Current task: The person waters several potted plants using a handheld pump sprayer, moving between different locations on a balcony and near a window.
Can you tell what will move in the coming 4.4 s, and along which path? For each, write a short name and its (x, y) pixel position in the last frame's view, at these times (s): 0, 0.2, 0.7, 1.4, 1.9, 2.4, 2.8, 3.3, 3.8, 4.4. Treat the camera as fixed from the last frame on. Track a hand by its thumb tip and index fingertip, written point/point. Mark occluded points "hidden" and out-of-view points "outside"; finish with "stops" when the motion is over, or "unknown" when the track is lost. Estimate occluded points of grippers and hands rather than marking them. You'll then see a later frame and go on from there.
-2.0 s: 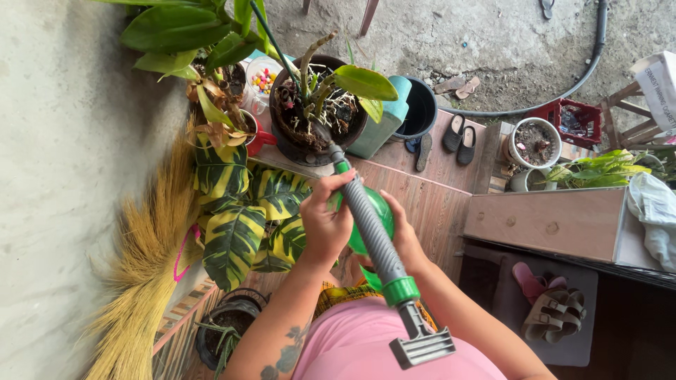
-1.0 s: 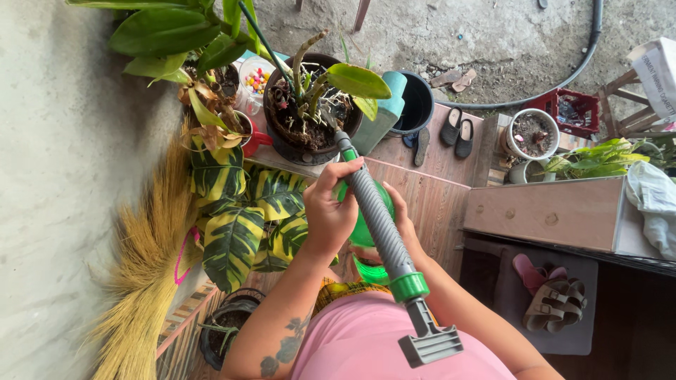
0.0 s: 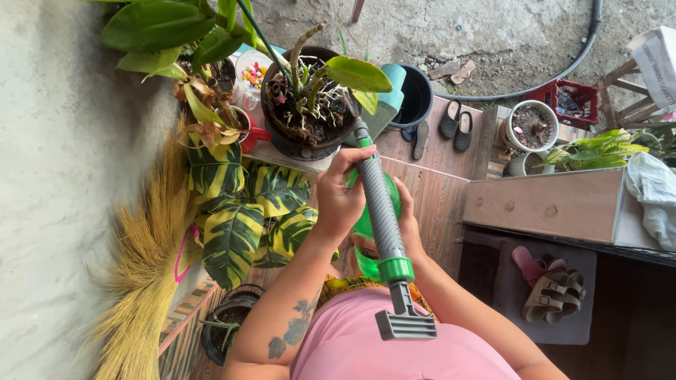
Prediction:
green bottle with gray pump sprayer: (380, 211) (379, 212) (384, 211) (380, 221) (380, 224) (366, 227) (375, 225) (375, 224) (364, 221) (367, 224)
left hand: (371, 167)/(372, 152) (365, 173)/(365, 157) (373, 173)/(374, 157) (368, 187)/(371, 174) (370, 190)/(371, 179) (356, 195)/(354, 184) (366, 191)/(365, 182) (364, 192)/(364, 183) (355, 188)/(354, 177) (356, 191)/(357, 180)
right hand: (354, 240)/(398, 181) (356, 244)/(395, 181) (360, 246)/(398, 183) (363, 257)/(395, 192) (362, 261)/(392, 195) (353, 263)/(381, 196) (361, 260)/(390, 194) (359, 261)/(389, 195) (349, 256)/(379, 186) (351, 259)/(384, 189)

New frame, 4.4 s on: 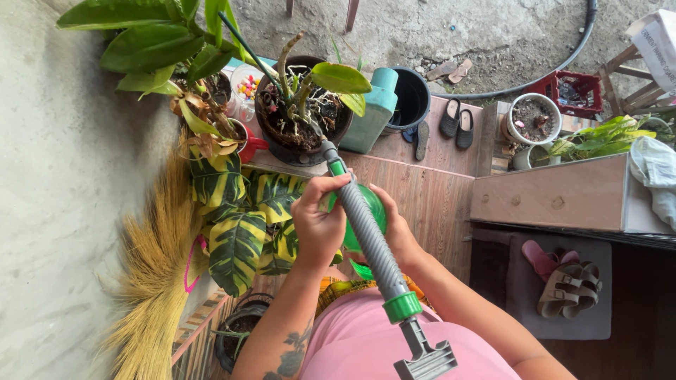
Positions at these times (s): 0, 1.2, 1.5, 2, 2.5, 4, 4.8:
green bottle with gray pump sprayer: (361, 221) (376, 211) (371, 215) (376, 217) (355, 223) (351, 219) (344, 210)
left hand: (348, 189)/(347, 178) (364, 175)/(365, 163) (359, 179)/(358, 168) (364, 182)/(363, 171) (342, 190)/(339, 182) (338, 185)/(333, 175) (330, 176)/(323, 167)
right hand: (350, 257)/(377, 186) (359, 246)/(393, 183) (355, 251)/(385, 186) (362, 250)/(393, 187) (347, 260)/(371, 192) (344, 251)/(367, 182) (341, 239)/(360, 171)

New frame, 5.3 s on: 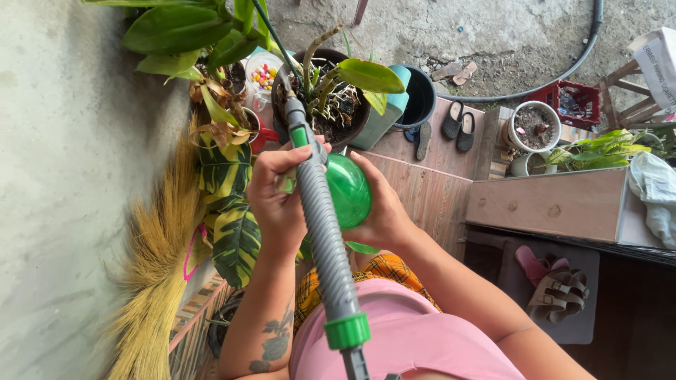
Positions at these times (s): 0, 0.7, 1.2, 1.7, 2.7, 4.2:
green bottle with gray pump sprayer: (334, 198) (329, 207) (343, 199) (358, 206) (450, 162) (438, 24)
left hand: (322, 170)/(305, 156) (317, 177)/(305, 166) (331, 165)/(324, 155) (349, 175)/(342, 165) (436, 144)/(431, 136) (423, 18)/(411, 12)
right hand: (331, 236)/(357, 155) (334, 245)/(352, 173) (340, 232)/(366, 163) (357, 235)/(378, 172) (450, 201)/(433, 136) (466, 58)/(408, 24)

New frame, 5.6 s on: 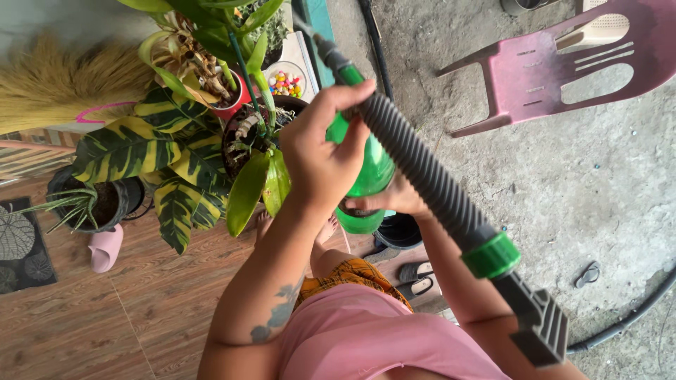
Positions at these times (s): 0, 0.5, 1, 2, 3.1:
green bottle with gray pump sprayer: (375, 151) (372, 168) (366, 176) (387, 219) (417, 344)
left hand: (363, 110)/(364, 86) (360, 127)/(355, 106) (341, 140)/(340, 118) (383, 199)/(381, 180) outside/(345, 348)
right hand: (352, 207)/(368, 124) (356, 218)/(373, 138) (350, 222)/(369, 139) (365, 257)/(378, 185) (386, 358)/(389, 312)

